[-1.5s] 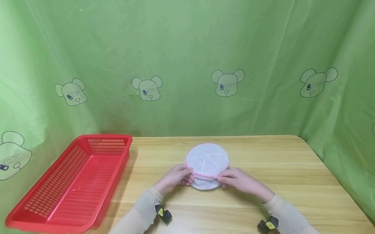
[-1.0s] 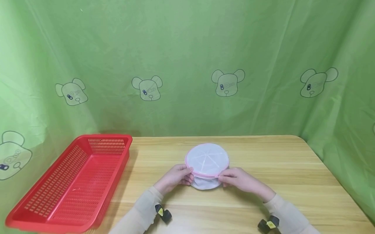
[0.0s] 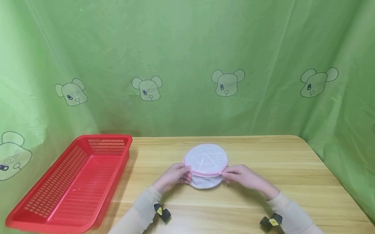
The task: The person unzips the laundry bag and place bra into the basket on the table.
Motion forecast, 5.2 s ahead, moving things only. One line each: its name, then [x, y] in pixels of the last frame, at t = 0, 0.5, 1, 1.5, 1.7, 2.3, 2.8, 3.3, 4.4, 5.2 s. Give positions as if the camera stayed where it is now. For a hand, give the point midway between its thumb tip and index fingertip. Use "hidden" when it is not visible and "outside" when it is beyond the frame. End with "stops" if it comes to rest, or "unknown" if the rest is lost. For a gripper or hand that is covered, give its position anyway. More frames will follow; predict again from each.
right hand: [231, 176] [229, 178] [228, 180] [226, 182] [226, 183] [227, 183] [228, 180] stops

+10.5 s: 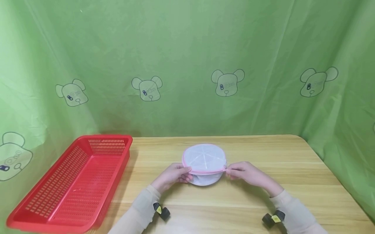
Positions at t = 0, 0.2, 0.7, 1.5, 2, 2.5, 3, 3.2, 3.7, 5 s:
left hand: [202, 171] [201, 171] [202, 171] [200, 169] [194, 163] [189, 155] [190, 152] [191, 152] [195, 155] [195, 159]
right hand: [236, 172] [236, 172] [236, 173] [236, 173] [238, 167] [238, 151] [228, 144] [222, 145] [208, 154] [204, 163]

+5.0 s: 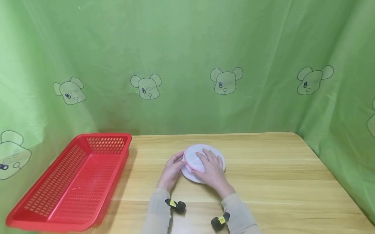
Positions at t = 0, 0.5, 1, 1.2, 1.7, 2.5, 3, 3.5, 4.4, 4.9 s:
right hand: [203, 161] [204, 159] [207, 157] [209, 154] [217, 148] [231, 144] [241, 143] [246, 142] [259, 142] [265, 144]

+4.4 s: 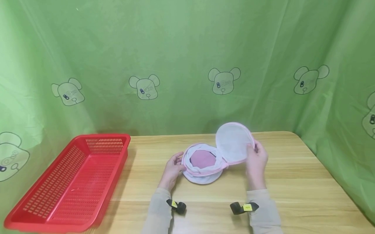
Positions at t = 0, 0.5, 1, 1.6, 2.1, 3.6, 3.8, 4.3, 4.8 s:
right hand: [257, 141] [263, 143] [269, 148] [270, 154] [270, 160] [273, 166] [274, 165] [281, 159] [262, 150]

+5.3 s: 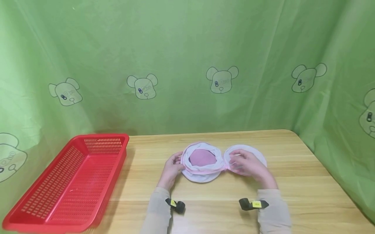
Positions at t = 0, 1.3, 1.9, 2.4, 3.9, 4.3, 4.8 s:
left hand: [193, 160] [193, 159] [189, 150] [201, 147] [209, 159] stops
right hand: [239, 156] [229, 161] [230, 162] [230, 162] [228, 164] stops

